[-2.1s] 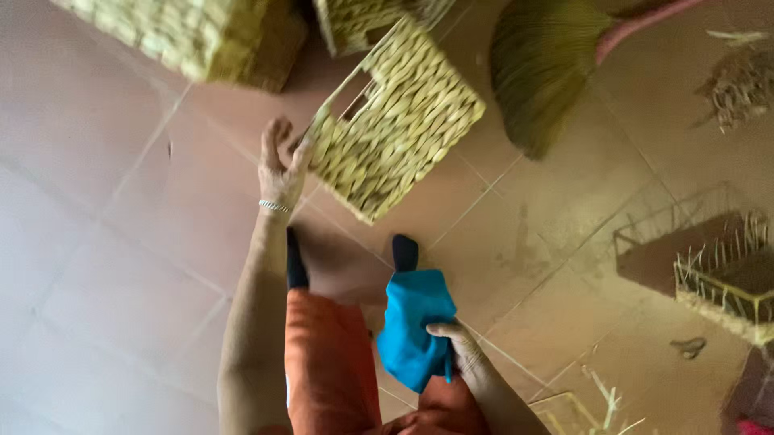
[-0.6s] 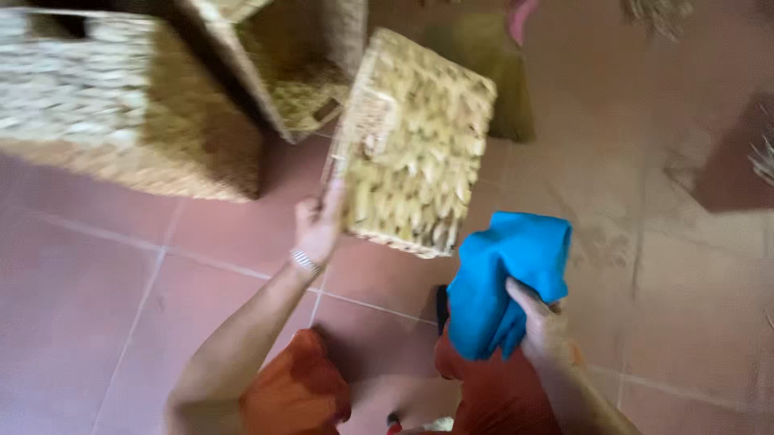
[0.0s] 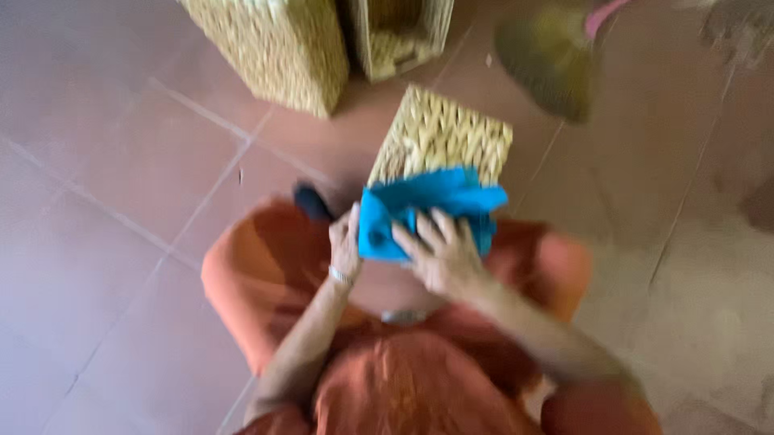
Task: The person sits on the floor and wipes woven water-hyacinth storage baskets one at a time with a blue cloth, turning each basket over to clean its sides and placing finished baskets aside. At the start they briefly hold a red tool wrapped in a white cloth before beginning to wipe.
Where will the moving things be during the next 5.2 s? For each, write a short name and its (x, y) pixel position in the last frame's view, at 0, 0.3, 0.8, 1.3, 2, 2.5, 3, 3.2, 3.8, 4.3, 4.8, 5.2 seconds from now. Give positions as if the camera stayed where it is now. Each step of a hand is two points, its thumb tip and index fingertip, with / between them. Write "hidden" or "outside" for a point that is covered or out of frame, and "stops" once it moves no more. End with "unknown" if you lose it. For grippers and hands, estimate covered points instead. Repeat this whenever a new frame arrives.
small woven water-hyacinth basket: (441, 151) (420, 166) (413, 155) (416, 135) (404, 145) (366, 160) (382, 147) (382, 150) (381, 148) (402, 141) (396, 142) (399, 148)
blue cloth: (429, 213) (444, 102) (438, 97) (412, 147) (407, 116) (359, 232) (358, 205) (363, 198) (362, 205) (391, 208) (405, 113) (426, 70)
left hand: (358, 207)/(372, 223) (358, 193)/(364, 215) (343, 183)/(358, 189) (342, 173)/(356, 179) (331, 182)/(343, 182) (292, 202)/(302, 220) (312, 196)/(322, 202) (318, 198)/(326, 204) (321, 190)/(326, 192) (321, 183)/(334, 187) (330, 162)/(342, 165) (347, 144)/(354, 145)
right hand: (410, 257)/(402, 220) (434, 115)/(447, 90) (424, 103)/(432, 76) (399, 153)/(395, 133) (401, 122)/(411, 94) (351, 249)/(345, 219) (350, 217)/(366, 179) (343, 232)/(363, 190) (349, 218)/(364, 188) (383, 220)/(381, 194) (387, 127)/(403, 122) (417, 85)/(430, 67)

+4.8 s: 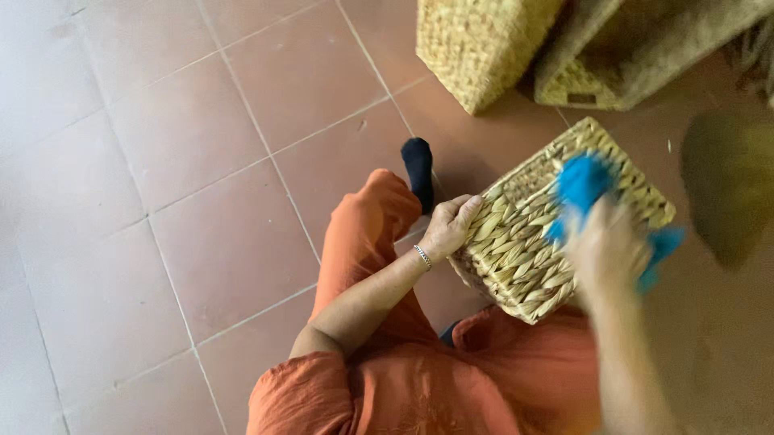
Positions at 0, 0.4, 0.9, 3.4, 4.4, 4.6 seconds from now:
small woven water-hyacinth basket: (556, 220) (548, 222) (557, 200) hidden (476, 264) (469, 262)
blue cloth: (599, 208) (638, 164) (544, 208) (524, 335) (598, 254) (590, 246)
left hand: (478, 203)/(484, 207) (506, 194)/(504, 190) (471, 167)/(468, 162) unknown
right hand: (569, 211)/(587, 213) (616, 175)/(644, 163) (546, 226)/(565, 200) (517, 312)/(544, 294) (605, 241)/(598, 228) (596, 241)/(594, 226)

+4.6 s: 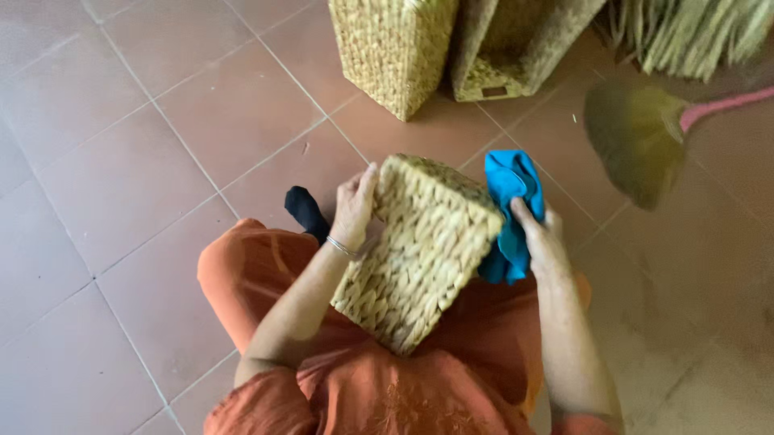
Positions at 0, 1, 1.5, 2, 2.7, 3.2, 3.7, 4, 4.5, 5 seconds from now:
small woven water-hyacinth basket: (414, 250) (443, 198) (446, 204) (433, 210) (433, 205) (441, 201) (436, 207) (439, 207) (429, 200) (430, 186)
blue cloth: (513, 211) (402, 249) (428, 201) (483, 155) (484, 151) (398, 276) (421, 227) (400, 249) (441, 161) (395, 206)
left hand: (372, 168)/(380, 181) (362, 227)/(365, 244) (361, 231)/(367, 248) (360, 227)/(367, 247) (360, 224)/(367, 242) (358, 229)/(365, 242) (352, 230)/(360, 244) (353, 231)/(358, 249) (348, 226)/(354, 240) (359, 212)/(361, 220)
right hand: (515, 205)/(513, 194) (401, 251)/(384, 236) (417, 220)/(425, 196) (466, 141)/(480, 119) (474, 134)/(485, 128) (402, 276)/(396, 266) (424, 228)/(427, 228) (406, 250)/(406, 247) (432, 176)/(444, 149) (394, 222)/(396, 194)

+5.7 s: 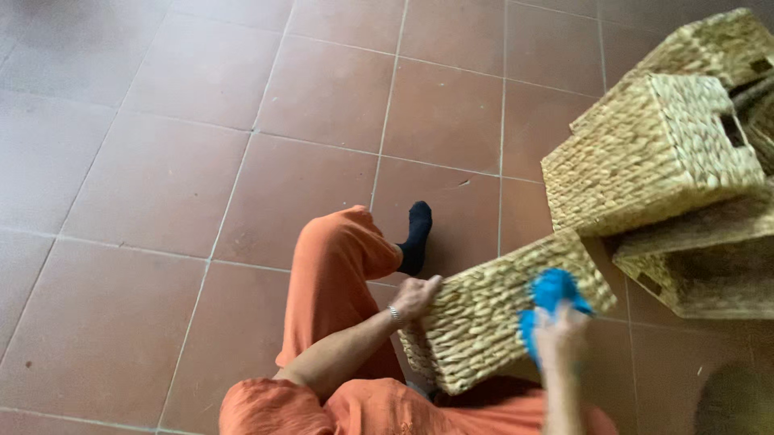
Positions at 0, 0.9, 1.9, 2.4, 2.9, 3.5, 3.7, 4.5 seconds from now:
small woven water-hyacinth basket: (502, 312) (469, 285) (471, 278) (465, 279) (447, 281) (463, 283) (461, 275) (448, 278)
blue cloth: (553, 308) (482, 270) (403, 334) (461, 300) (525, 267) (433, 294) (529, 240) (528, 266)
left hand: (441, 277)/(436, 296) (382, 272)/(377, 284) (383, 271)/(377, 284) (379, 268)/(374, 279) (377, 266)/(372, 276) (378, 269)/(373, 277) (381, 268)/(377, 275) (375, 269)/(369, 280)
right hand: (538, 309)/(560, 300) (477, 276)/(482, 267) (408, 330)/(407, 313) (458, 311)/(468, 294) (507, 268)/(532, 253) (434, 293)/(437, 281) (514, 239)/(532, 224) (506, 269)/(529, 253)

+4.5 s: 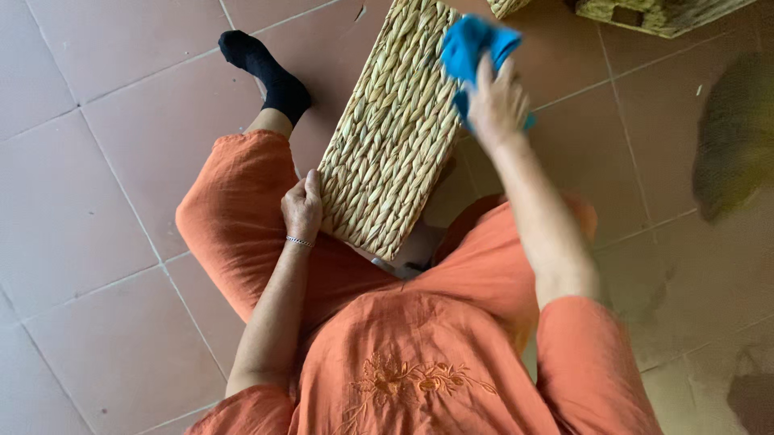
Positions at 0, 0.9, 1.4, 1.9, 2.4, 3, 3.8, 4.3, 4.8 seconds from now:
small woven water-hyacinth basket: (399, 127) (393, 125) (397, 132) (419, 132) (413, 120) (433, 106) (438, 125) (449, 99) (457, 114)
blue cloth: (480, 58) (475, 75) (437, 179) (492, 149) (523, 142) (528, 165) outside (452, 208) (535, 14)
left hand: (314, 165)/(319, 178) (312, 157)/(322, 180) (346, 82)/(345, 90) (371, 90)/(371, 108) (299, 133)/(318, 131) (333, 157)/(349, 168) (364, 166)/(372, 184) (364, 138)/(378, 150) (379, 143)/(393, 154)
right hand: (456, 78)/(474, 40) (452, 84)/(481, 54) (425, 185)/(446, 156) (510, 132)/(503, 121) (518, 153)/(522, 145) (517, 174)/(535, 154) (481, 0)/outside (448, 227)/(442, 196) (507, 37)/outside

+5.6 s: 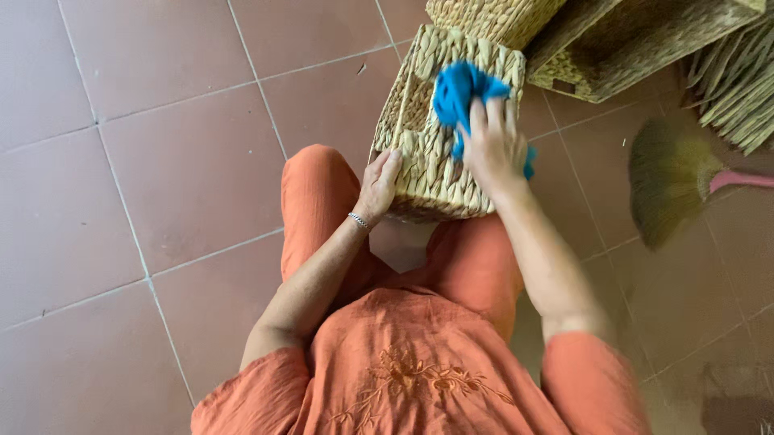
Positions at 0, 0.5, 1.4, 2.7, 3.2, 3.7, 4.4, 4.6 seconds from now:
blue cloth: (474, 106) (509, 69) (474, 92) (428, 121) (477, 75) (500, 36) (446, 146) (452, 147)
left hand: (396, 154)/(405, 162) (396, 152)/(385, 131) (422, 81)/(427, 75) (344, 107)/(348, 104) (336, 9)/(332, 2) (326, 3)/(323, 12) (336, 140)/(342, 141) (325, 126)/(327, 134)
right hand: (457, 126)/(475, 102) (543, 42)/(514, 28) (547, 88)/(509, 79) (528, 135)/(519, 133) (626, 70)/(614, 80) (660, 75)/(664, 67) (554, 189)/(541, 181) (567, 201)/(564, 187)

